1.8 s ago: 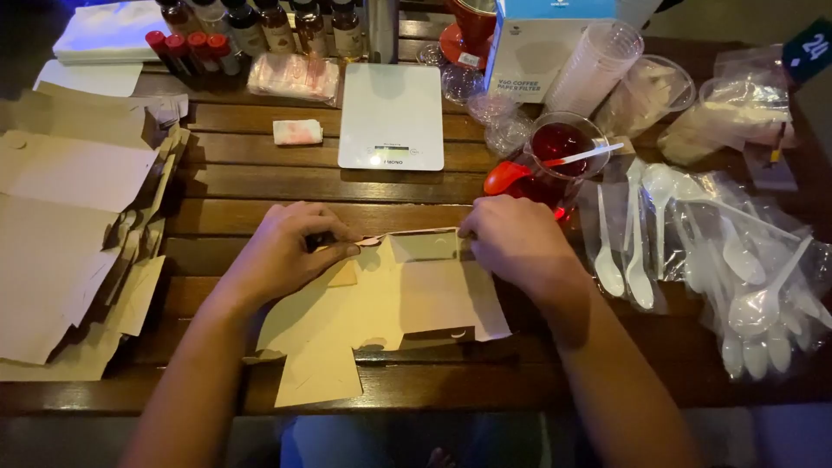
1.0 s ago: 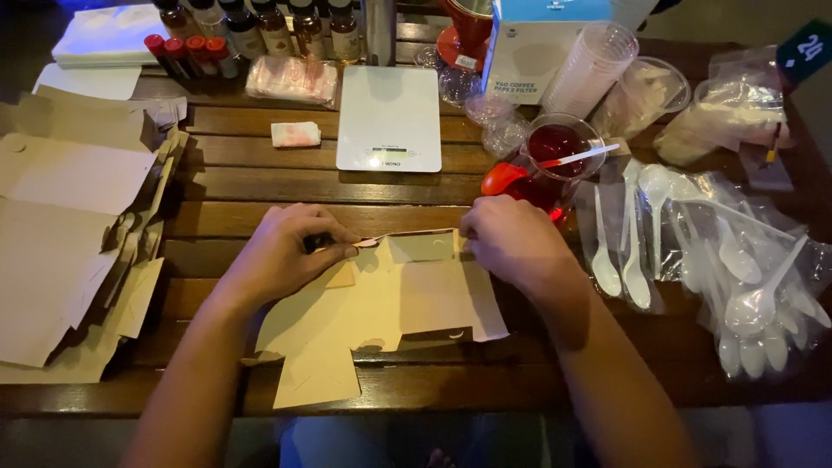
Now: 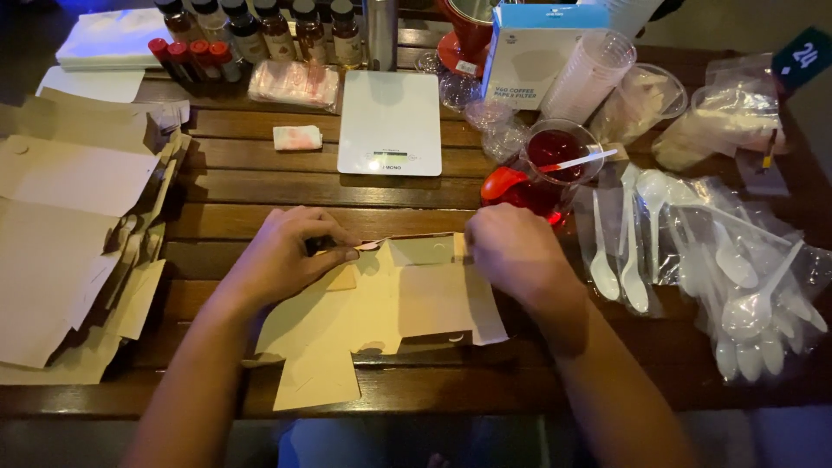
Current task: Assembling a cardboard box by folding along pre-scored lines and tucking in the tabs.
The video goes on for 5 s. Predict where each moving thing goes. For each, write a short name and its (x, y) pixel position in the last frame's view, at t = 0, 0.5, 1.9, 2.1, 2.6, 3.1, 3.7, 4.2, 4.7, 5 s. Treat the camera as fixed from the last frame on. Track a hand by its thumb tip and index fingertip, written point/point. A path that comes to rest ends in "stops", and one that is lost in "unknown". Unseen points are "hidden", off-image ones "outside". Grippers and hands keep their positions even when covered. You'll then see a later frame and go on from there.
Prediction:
brown cardboard box blank: (376, 308) (375, 307) (387, 338) (393, 335) (401, 336) (401, 327) (401, 339) stops
left hand: (351, 257)/(354, 246) (354, 256)/(357, 246) (343, 365)/(314, 283) (340, 357)/(299, 261) (364, 193)/(362, 175) (365, 234)/(360, 206) (361, 250)/(359, 204) (340, 241)/(355, 192) (345, 240)/(355, 191) (357, 229)/(358, 198)
right hand: (478, 250)/(483, 254) (452, 214)/(448, 203) (455, 229)/(442, 217) (452, 211)/(443, 189) (429, 250)/(447, 193) (436, 241)/(443, 192) (439, 257)/(438, 215) (468, 245)/(449, 194) (459, 263)/(441, 209) (451, 231)/(436, 212)

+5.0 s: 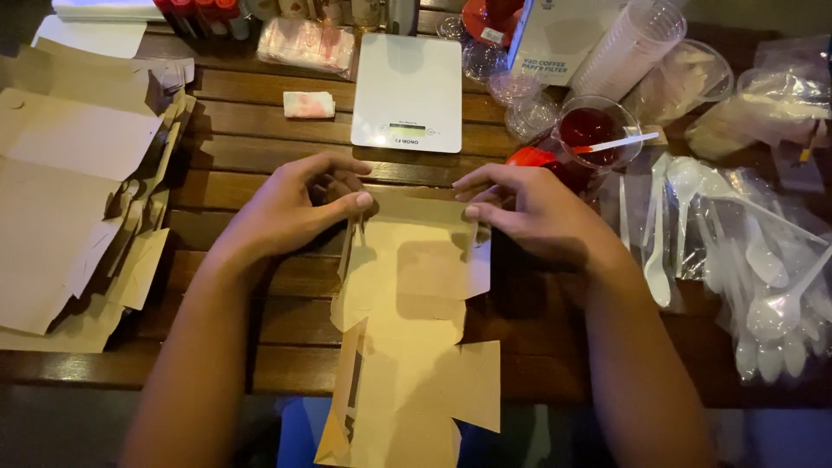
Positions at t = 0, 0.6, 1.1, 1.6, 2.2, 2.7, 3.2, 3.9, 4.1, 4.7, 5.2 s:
left hand: (369, 207)/(370, 174) (361, 218)/(374, 206) (375, 208)/(376, 184) (460, 256)/(465, 223) (457, 246)/(470, 237) (461, 238)/(472, 234) (452, 236)/(472, 227) (438, 235)/(469, 230) (441, 236)/(474, 231) (430, 231)/(469, 225) (442, 239)/(473, 229)
right hand: (468, 214)/(452, 193) (465, 247)/(451, 217) (458, 241)/(453, 231) (461, 232)/(472, 212) (489, 223)/(489, 199) (481, 244)/(487, 202) (481, 245)/(484, 197) (474, 242)/(485, 200) (474, 240)/(487, 200) (470, 241)/(486, 200) (481, 233)/(489, 204)

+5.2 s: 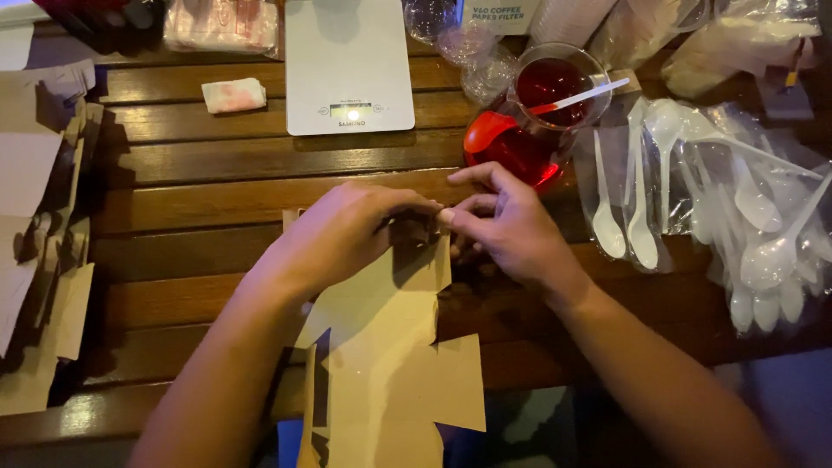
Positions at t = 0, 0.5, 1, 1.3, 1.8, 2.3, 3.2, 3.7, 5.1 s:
brown cardboard box blank: (382, 328) (382, 329) (381, 329) (382, 328) (382, 327) (381, 327) (379, 329) (400, 323) (407, 316)
left hand: (402, 230)/(434, 215) (415, 235)/(441, 218) (417, 237)/(440, 217) (426, 243)/(446, 222) (415, 243)/(451, 222) (395, 230)/(441, 213) (318, 210)/(275, 177) (328, 232)/(320, 206) (331, 212)/(318, 207)
right hand: (447, 216)/(453, 181) (453, 223)/(453, 189) (451, 225)/(450, 194) (449, 222)/(450, 192) (441, 219)/(448, 195) (431, 224)/(444, 200) (415, 230)/(427, 194) (433, 212)/(437, 183) (434, 209)/(452, 178)

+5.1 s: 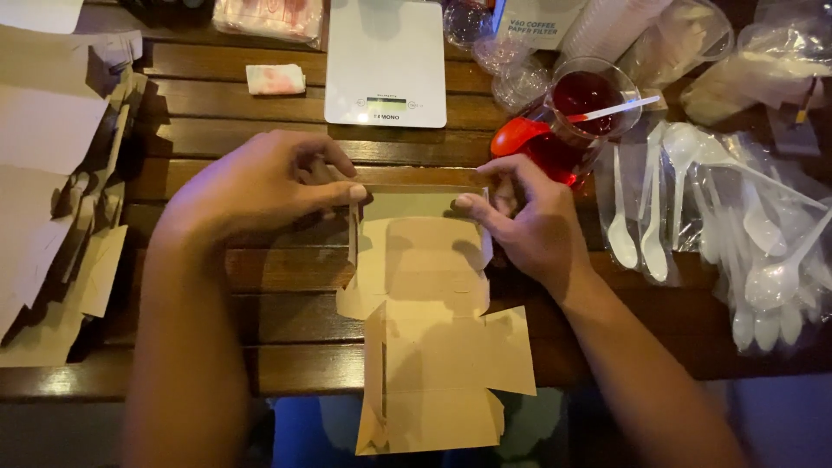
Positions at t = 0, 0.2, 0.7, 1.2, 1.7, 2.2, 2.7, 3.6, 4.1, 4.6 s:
left hand: (368, 196)/(353, 192) (358, 200)/(346, 182) (349, 205)/(354, 156) (337, 208)/(345, 146) (339, 203)/(341, 138) (341, 201)/(339, 142) (341, 197)/(342, 136) (340, 198)/(339, 137) (347, 197)/(343, 140) (349, 189)/(342, 137)
right hand: (461, 205)/(481, 177) (466, 192)/(480, 168) (367, 201)/(348, 189) (373, 204)/(356, 190) (371, 202)/(356, 185) (373, 202)/(356, 182) (374, 202)/(357, 180) (372, 197)/(357, 177) (371, 204)/(360, 180) (377, 208)/(354, 179)

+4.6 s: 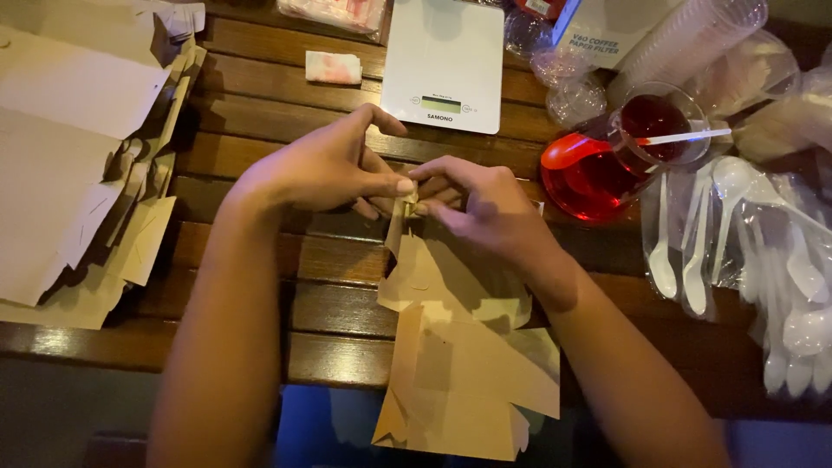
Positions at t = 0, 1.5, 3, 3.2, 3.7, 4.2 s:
brown cardboard box blank: (464, 307) (461, 304) (458, 296) (456, 299) (444, 294) (445, 287)
left hand: (405, 189)/(398, 135) (405, 179)/(404, 134) (425, 191)/(410, 148) (419, 191)/(405, 155) (391, 180)/(403, 123) (387, 175)/(398, 102)
right hand: (426, 211)/(408, 179) (417, 204)/(409, 167) (506, 189)/(533, 188) (512, 190)/(531, 191) (515, 199)/(521, 185) (519, 196)/(514, 154)

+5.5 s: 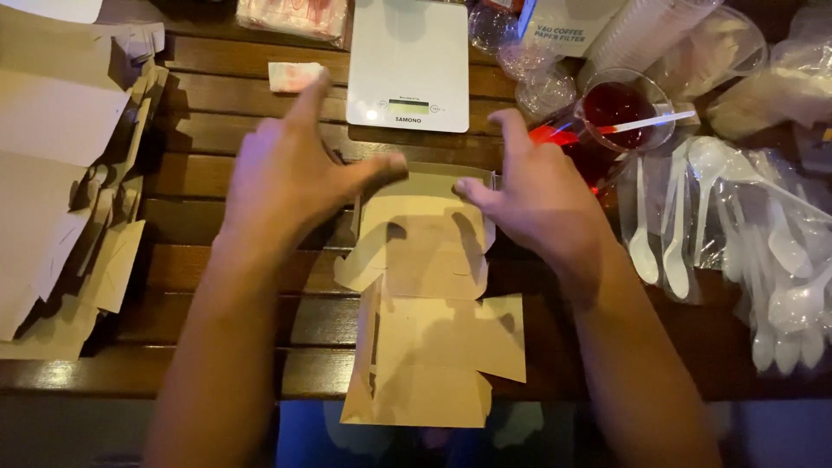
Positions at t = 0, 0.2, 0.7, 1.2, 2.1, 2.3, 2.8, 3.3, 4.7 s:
brown cardboard box blank: (424, 286) (424, 286) (424, 286) (424, 286) (407, 294) (409, 293) (407, 293) (411, 293) (427, 291)
left hand: (413, 165)/(324, 76) (370, 93)/(309, 39) (355, 77)/(323, 35) (359, 331)/(316, 229) (376, 325)/(304, 232) (364, 320)/(306, 236) (339, 309)/(313, 241) (345, 239)/(311, 189) (375, 266)/(291, 193)
right hand: (459, 190)/(494, 120) (456, 166)/(481, 100) (450, 140)/(472, 96) (495, 130)/(504, 116) (483, 387)/(496, 324) (475, 376)/(476, 323) (484, 339)/(485, 302) (505, 308)/(519, 277) (485, 333)/(505, 300)

